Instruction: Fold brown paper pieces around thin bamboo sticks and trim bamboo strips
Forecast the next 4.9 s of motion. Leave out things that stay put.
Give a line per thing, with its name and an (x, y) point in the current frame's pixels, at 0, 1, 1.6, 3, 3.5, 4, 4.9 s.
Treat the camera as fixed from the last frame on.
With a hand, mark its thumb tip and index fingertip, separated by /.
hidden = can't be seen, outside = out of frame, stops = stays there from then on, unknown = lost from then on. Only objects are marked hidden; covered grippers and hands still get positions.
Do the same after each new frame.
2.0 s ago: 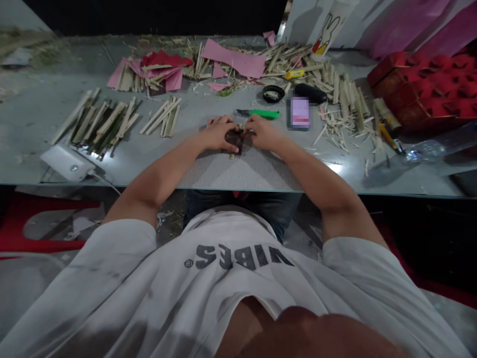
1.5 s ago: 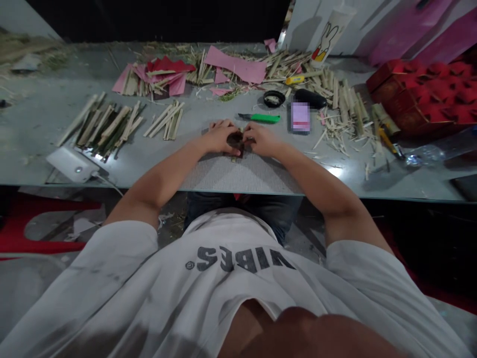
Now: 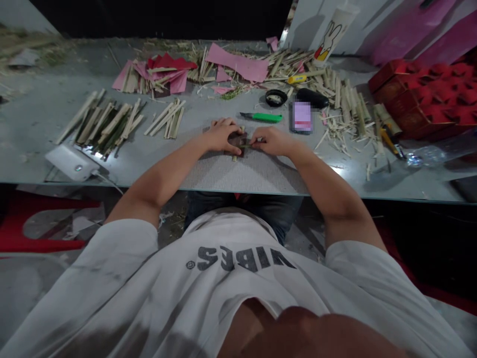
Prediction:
thin pale bamboo stick: (250, 140) hidden (252, 131) (242, 137) (244, 132) (240, 138) (240, 136)

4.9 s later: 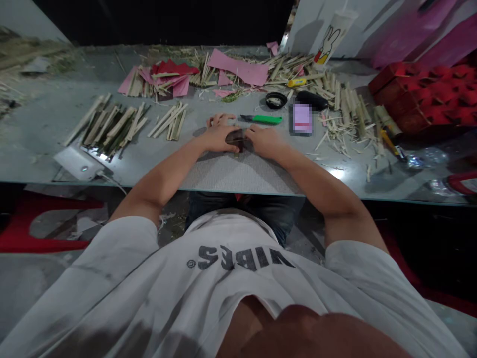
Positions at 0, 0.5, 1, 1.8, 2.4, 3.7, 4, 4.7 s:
thin pale bamboo stick: (241, 138) (260, 110) (252, 120) (247, 137) stops
left hand: (239, 150)/(240, 135) (240, 116)/(234, 129) (241, 129)/(242, 127) (240, 148)/(239, 132) (240, 149)/(240, 132) (243, 154)/(245, 135) stops
right hand: (250, 142)/(244, 140) (271, 106)/(271, 97) (259, 118)/(252, 133) (254, 140)/(249, 140) (247, 135)/(252, 137) (256, 126)/(264, 134) (253, 128)/(262, 137) (245, 136)/(263, 141)

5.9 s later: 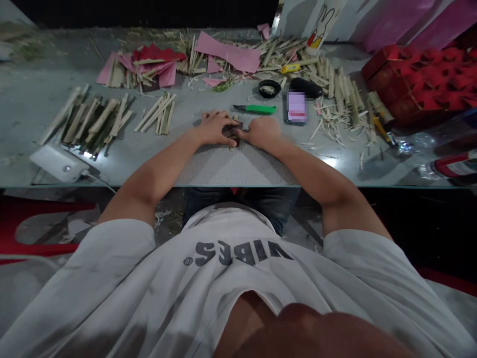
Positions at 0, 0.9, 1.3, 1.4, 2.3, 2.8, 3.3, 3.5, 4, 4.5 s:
right hand: (237, 127)/(254, 130) (247, 125)/(252, 128) (246, 124)/(253, 128) (246, 120)/(254, 126) (243, 123)/(249, 128) (242, 125)/(248, 130) (252, 116)/(253, 122) (252, 118)/(259, 124) (248, 125)/(252, 127) (244, 124)/(249, 127)

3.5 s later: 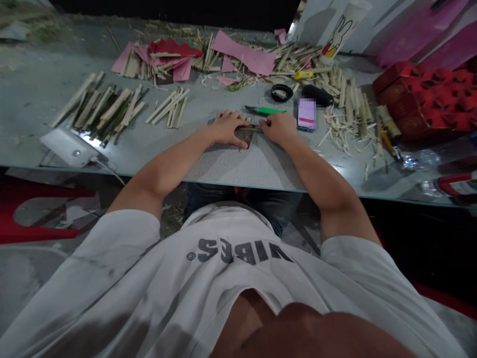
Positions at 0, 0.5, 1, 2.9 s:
left hand: (246, 148)/(251, 125) (247, 149)/(250, 125) (246, 149)/(250, 126) (246, 115)/(244, 121)
right hand: (262, 121)/(268, 127) (258, 127)/(261, 130) (254, 126)/(258, 130) (256, 122)/(258, 132)

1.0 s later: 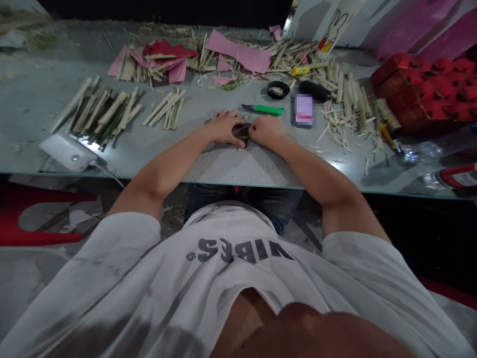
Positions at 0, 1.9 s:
thin pale bamboo stick: (247, 128) (251, 118)
left hand: (244, 148)/(248, 125) (242, 114)/(241, 120)

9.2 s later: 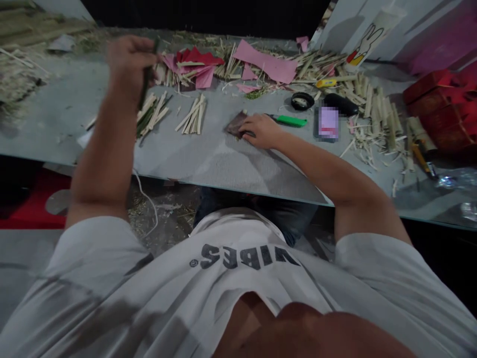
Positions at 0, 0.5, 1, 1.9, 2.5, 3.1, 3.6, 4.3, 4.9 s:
green utility knife: (288, 120) (283, 126) (285, 123) (294, 112) (302, 102) (302, 108) (300, 110) (298, 113) (294, 118)
dark green bamboo strip: (148, 76) (255, 157) (243, 146) (241, 138) (236, 137) (238, 140) (258, 138) (258, 137) (261, 139)
left hand: (204, 81)/(196, 90) (271, 144)/(266, 136) (258, 132)/(247, 133) (255, 127)/(244, 131) (249, 128)/(241, 131) (251, 130)/(243, 129) (269, 126)/(264, 120) (270, 131)/(267, 126) (277, 137)/(269, 132)
right hand: (243, 138)/(237, 136) (279, 130)/(279, 123) (280, 130)/(274, 122) unknown

